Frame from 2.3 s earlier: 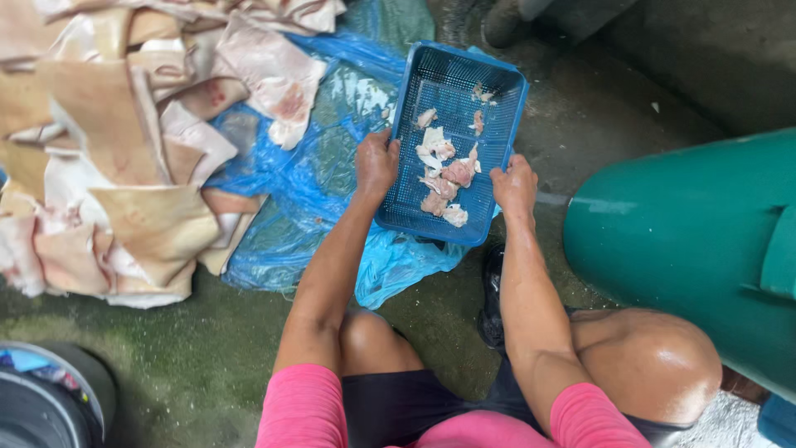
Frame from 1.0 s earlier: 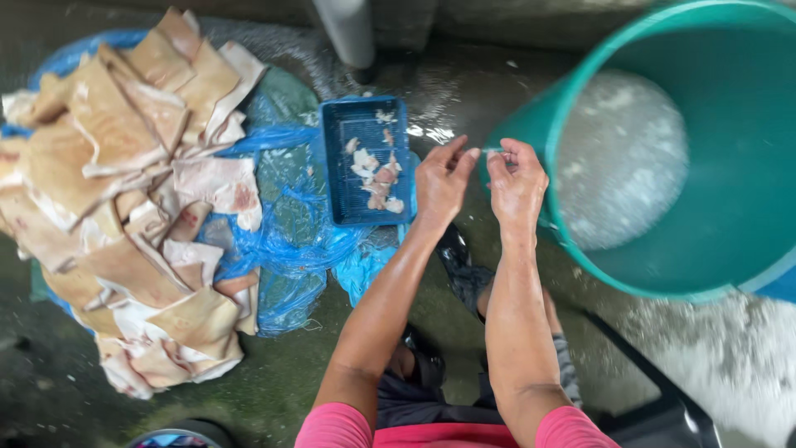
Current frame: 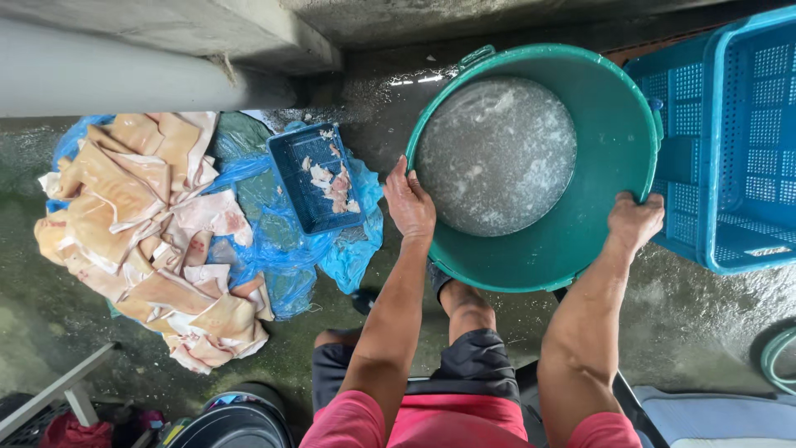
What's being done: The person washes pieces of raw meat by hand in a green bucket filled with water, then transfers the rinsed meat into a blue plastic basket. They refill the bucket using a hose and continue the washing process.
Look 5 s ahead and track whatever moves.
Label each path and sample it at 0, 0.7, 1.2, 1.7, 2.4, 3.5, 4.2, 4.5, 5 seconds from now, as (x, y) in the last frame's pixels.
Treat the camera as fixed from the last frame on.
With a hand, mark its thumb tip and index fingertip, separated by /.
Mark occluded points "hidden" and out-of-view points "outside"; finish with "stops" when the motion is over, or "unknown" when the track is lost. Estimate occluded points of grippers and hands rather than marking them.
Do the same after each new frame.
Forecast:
large green bucket: (532, 168) (532, 164) (522, 164) (504, 167) (418, 194) (378, 195) (367, 203) (357, 199) (367, 197)
left hand: (413, 173)/(403, 157) (409, 169)/(400, 152) (416, 202)/(383, 197) (421, 216)/(400, 218) (344, 220)/(331, 220) (313, 174)/(300, 161) (295, 155)/(291, 142) (288, 154)/(291, 141) (288, 177)/(303, 167)
right hand: (629, 190)/(635, 194) (636, 191)/(653, 187) (595, 73)/(621, 57) (556, 79)/(590, 88) (447, 120)/(472, 92) (377, 126)/(374, 104) (357, 134)/(359, 120) (355, 131)/(358, 133) (369, 143)/(371, 149)

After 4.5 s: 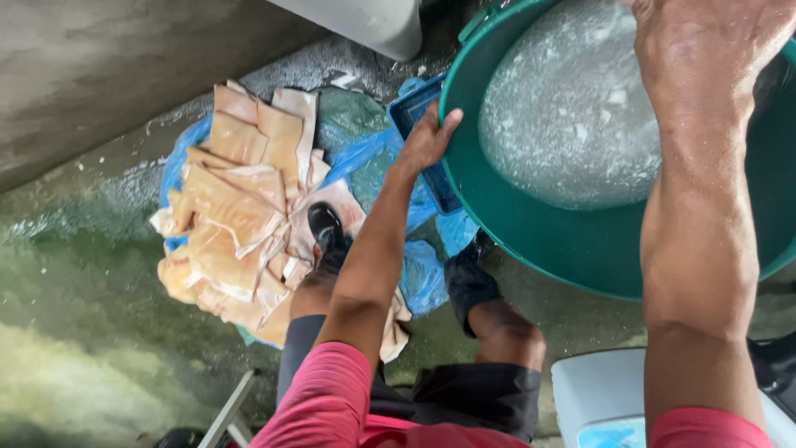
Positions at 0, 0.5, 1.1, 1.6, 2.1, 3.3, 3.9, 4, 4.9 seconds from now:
small blue strainer basket: (429, 139) (429, 139) (397, 148) (358, 175) (297, 196) stops
large green bucket: (616, 137) (562, 146) (557, 160) (475, 173) (491, 168) (477, 176) (474, 179) (473, 181) (469, 175)
left hand: (461, 108)/(450, 94) (412, 156)/(426, 139) (370, 168)/(375, 166) (338, 180)/(347, 180) (402, 141)/(390, 130) (390, 117)/(387, 123) (388, 118)/(387, 123) (388, 117)/(385, 125) (381, 116)/(381, 109)
right hand: (674, 2)/(675, 6) (625, 45)/(622, 56) (654, 60)/(659, 56) (508, 91)/(501, 81) (429, 107)/(415, 91) (397, 125)/(381, 106) (389, 128)/(375, 107) (388, 127)/(375, 107) (381, 128)/(372, 112)

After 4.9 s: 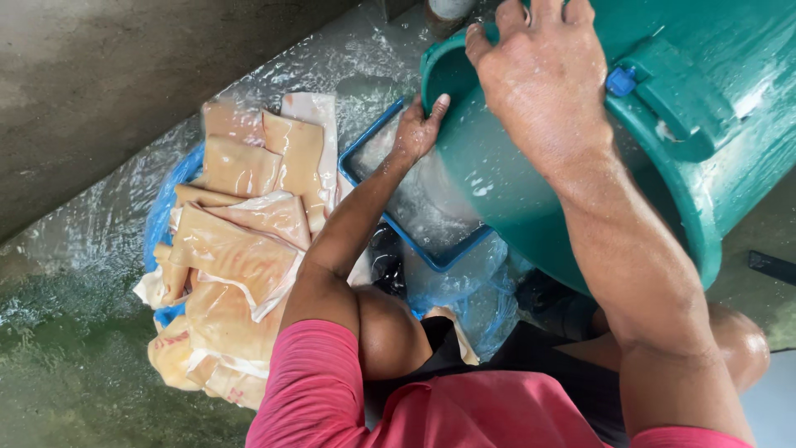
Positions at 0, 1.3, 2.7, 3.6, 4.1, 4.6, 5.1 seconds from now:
large green bucket: (616, 137) (603, 142) (608, 139) (595, 131) (579, 121) (577, 115) (550, 121)
left hand: (441, 96)/(432, 94) (445, 86)/(424, 95) (434, 87)/(418, 91) (424, 104)/(421, 88) (424, 109)/(415, 82) (428, 116)/(413, 86) (450, 99)/(392, 68)
right hand: (507, 64)/(492, 38) (537, 140)/(562, 123) (478, 195)/(489, 172) (504, 175)/(530, 140) (589, 194)/(553, 137) (583, 184)/(567, 147) (566, 183)/(557, 153)

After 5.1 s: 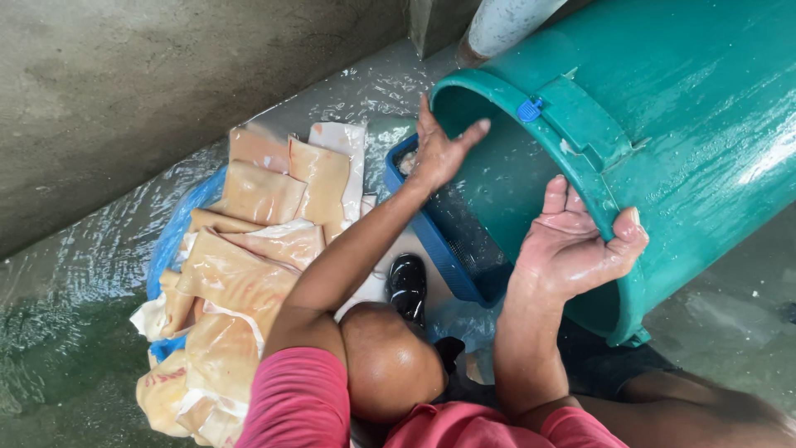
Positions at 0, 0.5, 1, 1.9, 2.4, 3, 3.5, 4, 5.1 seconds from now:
large green bucket: (616, 149) (629, 168) (605, 170) (610, 150) (606, 157) (593, 167) (582, 187) (575, 183) (604, 206)
left hand: (486, 129)/(425, 97) (516, 143)/(530, 89) (484, 134)/(537, 93) (465, 143)/(419, 80) (436, 116)/(409, 120) (419, 121)/(405, 117) (402, 129)/(402, 122) (395, 136)/(404, 124) (401, 146)/(423, 139)
right hand: (635, 216)/(622, 183) (623, 221)/(616, 207) (590, 234)/(573, 227) (506, 150)/(564, 101) (489, 178)/(557, 145) (470, 192)/(533, 161) (433, 209)/(488, 177) (412, 220)/(462, 191) (412, 236)/(454, 203)

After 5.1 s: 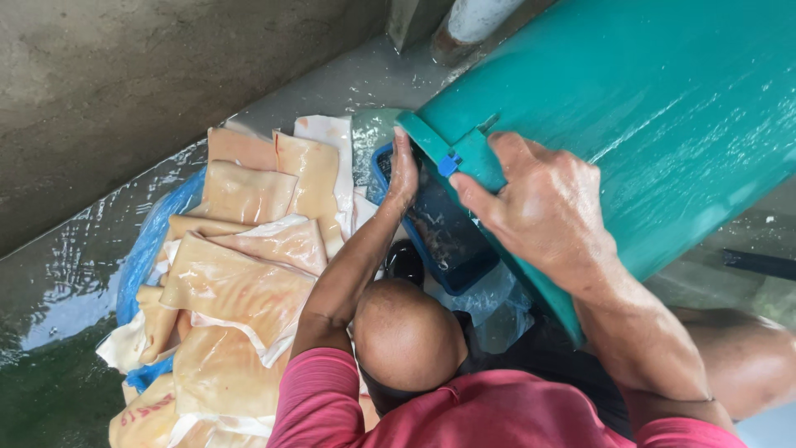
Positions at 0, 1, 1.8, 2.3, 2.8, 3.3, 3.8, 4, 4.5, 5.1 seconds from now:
large green bucket: (603, 149) (766, 94) outside outside outside outside outside outside outside outside
left hand: (395, 126)/(409, 123) (433, 115)/(427, 119) (552, 88)/(482, 127) (686, 38)/(638, 6) outside outside outside outside outside (648, 25)/(619, 51)
right hand: (457, 180)/(494, 143) (690, 105)/(697, 59) outside outside outside outside outside outside outside (631, 10)/(608, 22)

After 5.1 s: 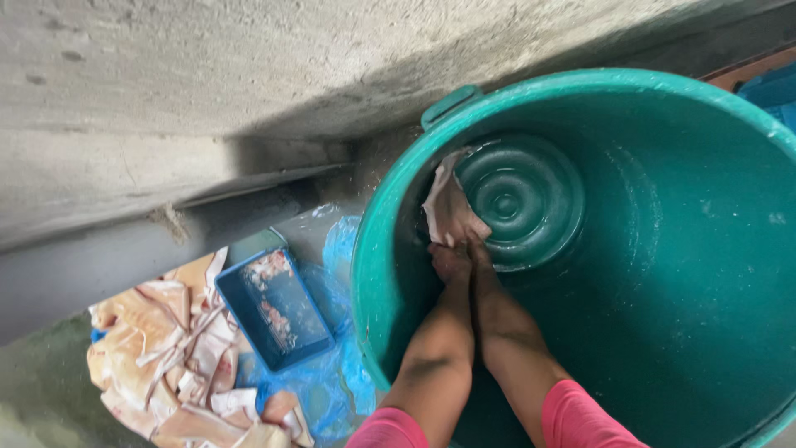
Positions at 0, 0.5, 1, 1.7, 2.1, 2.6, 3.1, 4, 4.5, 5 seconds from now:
bunch of pork skin sheets: (453, 209) (503, 235) (628, 303) (625, 309) (653, 346) outside outside outside outside outside
left hand: (465, 237)/(441, 247) (482, 235)/(462, 228) (537, 261)/(522, 237) (475, 284)/(493, 270) (535, 373)/(539, 289) outside outside outside outside outside
right hand: (464, 215)/(452, 214) (539, 244)/(553, 230) outside outside outside unknown

